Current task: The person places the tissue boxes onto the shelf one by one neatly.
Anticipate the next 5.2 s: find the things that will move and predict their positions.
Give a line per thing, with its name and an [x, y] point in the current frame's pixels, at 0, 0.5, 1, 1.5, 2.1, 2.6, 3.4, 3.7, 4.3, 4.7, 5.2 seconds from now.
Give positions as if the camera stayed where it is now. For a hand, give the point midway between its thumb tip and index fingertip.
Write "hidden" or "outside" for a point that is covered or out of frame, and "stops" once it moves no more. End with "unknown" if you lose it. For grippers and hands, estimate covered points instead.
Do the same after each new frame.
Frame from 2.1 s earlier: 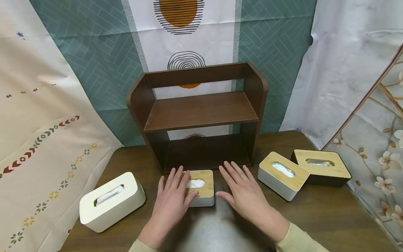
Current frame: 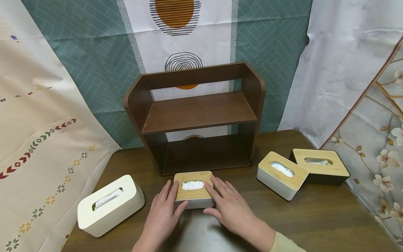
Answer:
small white tissue box with wooden lid: [194, 189] [194, 189] [194, 189] [194, 190] [194, 189] [194, 187] [191, 174] [190, 170] [189, 162] [187, 159] [184, 156]
left hand: [181, 192] [181, 192] [181, 192] [181, 192] [181, 192] [181, 189] [179, 178] [178, 173] [177, 165] [176, 162] [174, 159]
right hand: [203, 198] [203, 198] [204, 196] [204, 194] [206, 193] [205, 190] [203, 177] [201, 173] [199, 163] [196, 160] [192, 157]

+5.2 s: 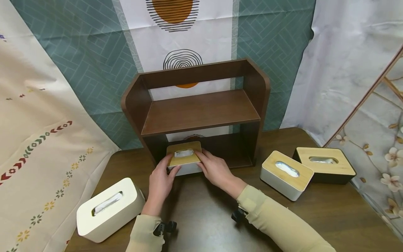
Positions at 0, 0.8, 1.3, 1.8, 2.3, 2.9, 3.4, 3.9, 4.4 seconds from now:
left hand: [175, 160] [173, 160] [173, 160] [173, 160] [173, 160] [174, 164] [182, 163] [198, 164] [215, 163]
right hand: [193, 158] [190, 156] [190, 157] [190, 157] [190, 157] [201, 159] [215, 163] [231, 163] [249, 162]

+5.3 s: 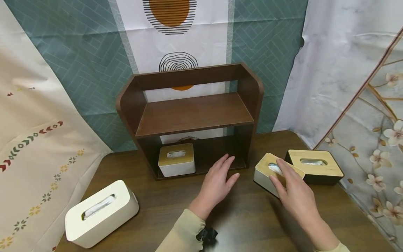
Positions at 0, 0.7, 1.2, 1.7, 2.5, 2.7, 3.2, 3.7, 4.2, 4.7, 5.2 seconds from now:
right hand: [273, 169] [288, 175] [292, 178] [293, 183] [293, 185] [292, 185] [292, 185] [292, 186] [291, 184] [290, 184] [284, 185]

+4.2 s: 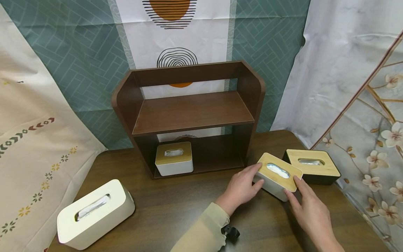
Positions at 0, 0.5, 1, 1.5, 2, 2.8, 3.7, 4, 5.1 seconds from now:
white tissue box with wooden lid: [278, 176] [277, 176] [271, 179] [262, 181] [251, 179] [236, 168] [228, 162] [225, 160] [221, 152]
left hand: [261, 173] [260, 174] [254, 176] [246, 179] [235, 178] [221, 171] [213, 166] [212, 165] [206, 160]
right hand: [290, 184] [289, 184] [283, 185] [275, 187] [263, 183] [247, 171] [237, 162] [235, 159] [229, 151]

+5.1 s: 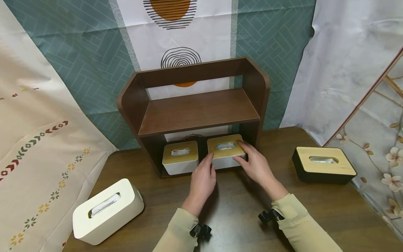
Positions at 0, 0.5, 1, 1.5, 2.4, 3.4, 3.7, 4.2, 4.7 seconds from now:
left hand: [211, 159] [210, 158] [211, 158] [211, 160] [213, 161] [198, 164] [190, 167] [171, 170] [150, 173]
right hand: [235, 150] [234, 149] [234, 150] [234, 150] [233, 152] [219, 159] [212, 161] [201, 167] [189, 175]

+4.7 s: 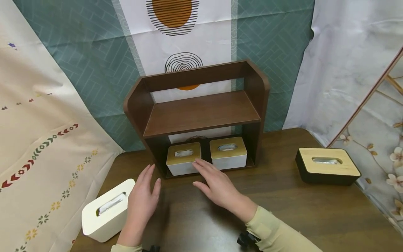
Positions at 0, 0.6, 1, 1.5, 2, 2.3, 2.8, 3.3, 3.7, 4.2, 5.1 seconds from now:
left hand: [154, 173] [134, 179] [119, 182] [101, 188] [89, 194] [86, 198] [85, 201] [86, 204] [87, 206] stops
right hand: [191, 175] [178, 181] [172, 185] [163, 189] [156, 192] [151, 195] [145, 199] [141, 203] [138, 208] stops

